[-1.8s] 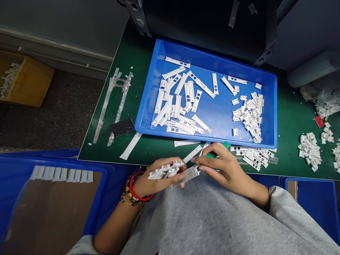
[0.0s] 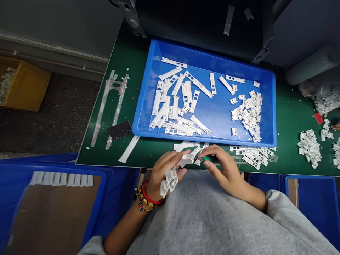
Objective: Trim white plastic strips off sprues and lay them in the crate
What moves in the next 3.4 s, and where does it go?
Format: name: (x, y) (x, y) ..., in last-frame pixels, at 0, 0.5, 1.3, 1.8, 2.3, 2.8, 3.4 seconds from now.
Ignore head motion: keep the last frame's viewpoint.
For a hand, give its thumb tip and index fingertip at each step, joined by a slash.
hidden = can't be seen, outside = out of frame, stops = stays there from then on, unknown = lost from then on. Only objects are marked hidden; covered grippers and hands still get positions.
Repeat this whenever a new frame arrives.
bunch of white plastic strips: (169, 181) (175, 193) (175, 185) (161, 171) (165, 168) (168, 166) (158, 157)
white plastic strip: (186, 159) (190, 169) (189, 162) (188, 162) (188, 163) (189, 163) (191, 159)
green-handled trimming knife: (207, 159) (206, 162) (205, 167) (208, 165) (205, 165) (204, 164) (210, 152)
left hand: (185, 167)/(191, 152) (186, 170)/(193, 153) (184, 166)/(191, 150) (183, 162)/(180, 179) (185, 161)/(182, 176) (184, 163)/(183, 173) (175, 153)/(178, 152)
right hand: (205, 162)/(198, 158) (205, 158)/(203, 155) (196, 166)/(199, 170) (195, 165)/(202, 168) (195, 165)/(201, 170) (195, 166)/(201, 169) (201, 153)/(200, 153)

